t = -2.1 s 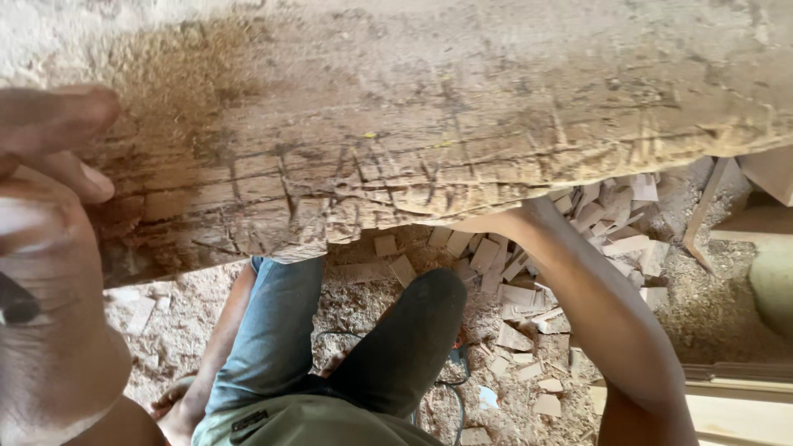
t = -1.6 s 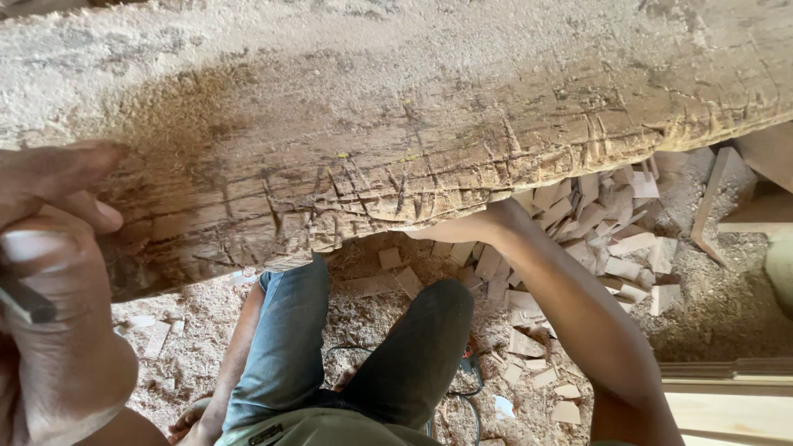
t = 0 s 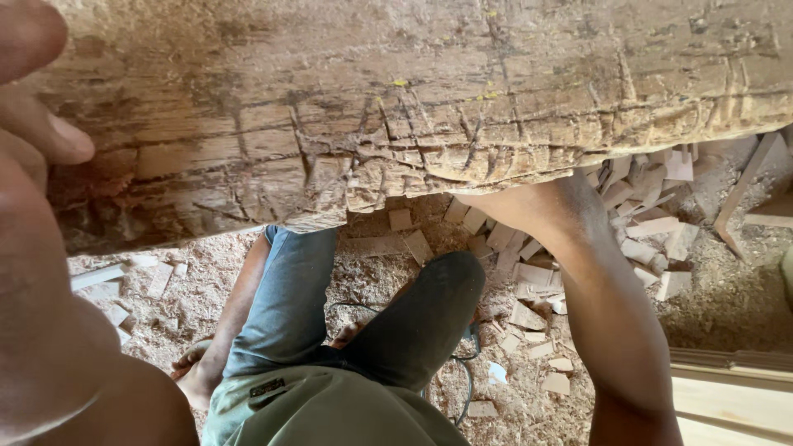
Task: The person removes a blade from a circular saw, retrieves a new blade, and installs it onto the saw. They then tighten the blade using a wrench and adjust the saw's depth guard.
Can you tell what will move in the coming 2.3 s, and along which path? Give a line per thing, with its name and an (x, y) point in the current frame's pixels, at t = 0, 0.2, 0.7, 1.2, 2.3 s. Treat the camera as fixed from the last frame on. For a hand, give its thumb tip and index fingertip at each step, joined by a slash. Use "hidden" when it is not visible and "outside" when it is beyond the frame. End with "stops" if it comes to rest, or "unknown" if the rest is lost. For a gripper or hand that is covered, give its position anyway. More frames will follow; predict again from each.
left hand: outside/(33, 94) outside/(34, 92) outside/(24, 86) outside/(8, 107) outside/(3, 107)
right hand: (466, 173)/(482, 162) (443, 160)/(456, 146) (406, 170)/(412, 156) (418, 169)/(421, 169) (492, 181)/(494, 176)

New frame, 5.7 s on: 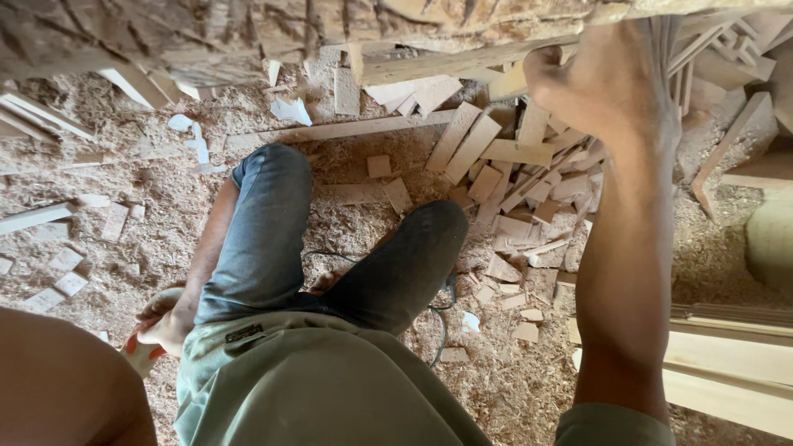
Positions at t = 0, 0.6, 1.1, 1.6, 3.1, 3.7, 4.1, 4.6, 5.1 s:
right hand: (554, 63)/(563, 42) (509, 76)/(509, 17) (605, 75)/(612, 40) (566, 87)/(568, 69) (333, 329)/(346, 289) outside outside outside outside

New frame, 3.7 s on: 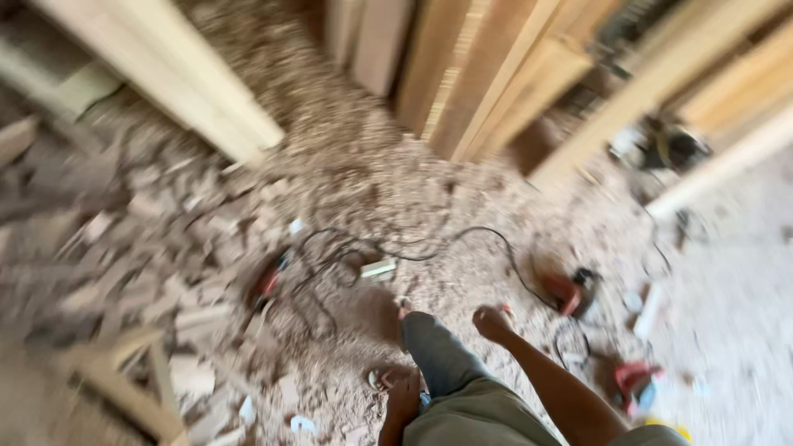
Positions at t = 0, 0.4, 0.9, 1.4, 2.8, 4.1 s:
black L-shaped hex key: (376, 381) (480, 302) (593, 217) hidden hidden hidden
left hand: (415, 378)/(417, 368) (449, 321)/(437, 320) (604, 220)/(586, 220) (646, 163)/(637, 162) unknown
right hand: (471, 305)/(473, 306) (601, 397)/(595, 402) (672, 332)/(665, 331) (747, 278)/(732, 281) outside outside

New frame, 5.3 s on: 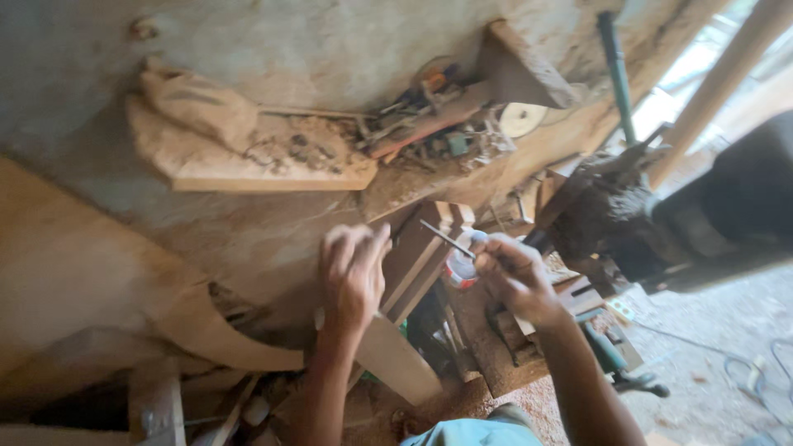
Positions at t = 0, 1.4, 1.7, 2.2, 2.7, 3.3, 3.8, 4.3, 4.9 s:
black L-shaped hex key: (449, 240) (730, 440) outside outside outside outside outside outside hidden
left hand: (384, 249)/(382, 234) outside/(741, 445) outside outside outside outside outside outside outside
right hand: (477, 259)/(475, 259) (718, 428)/(704, 430) outside outside outside outside outside outside outside

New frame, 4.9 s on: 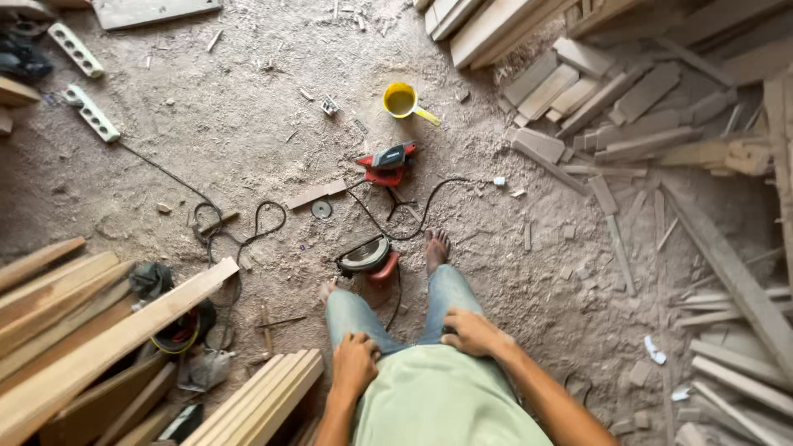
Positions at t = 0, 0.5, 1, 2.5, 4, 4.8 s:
left hand: (376, 352)/(375, 348) (438, 419)/(441, 418) (438, 347)/(439, 350) (383, 260)/(359, 272) stops
right hand: (444, 338)/(445, 329) (476, 368)/(477, 363) (400, 260)/(409, 257) (366, 243)/(375, 242) (371, 246)/(382, 253) (369, 245)/(376, 247)

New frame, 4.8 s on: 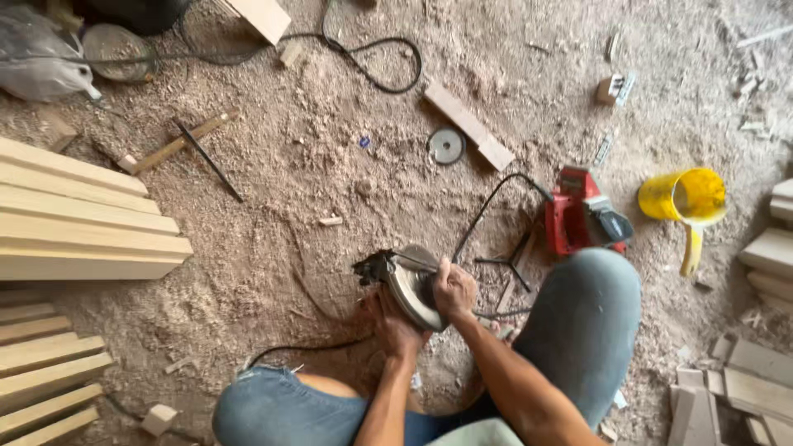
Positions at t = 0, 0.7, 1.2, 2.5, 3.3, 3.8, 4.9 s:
black L-shaped hex key: (415, 260) (410, 249) (412, 245) (413, 249) (413, 248) (420, 252) (410, 240)
left hand: (435, 310)/(389, 279) (429, 302)/(380, 276) (428, 303)/(381, 275) (429, 314)/(381, 273) (425, 302)/(381, 269) (421, 299)/(379, 269) (423, 288)/(390, 258)
right hand: (444, 260)/(439, 269) (440, 245)/(430, 270) (438, 243)/(436, 261) (439, 243)/(437, 261) (435, 246)/(433, 253) (441, 240)/(428, 260) (428, 254)/(436, 259)

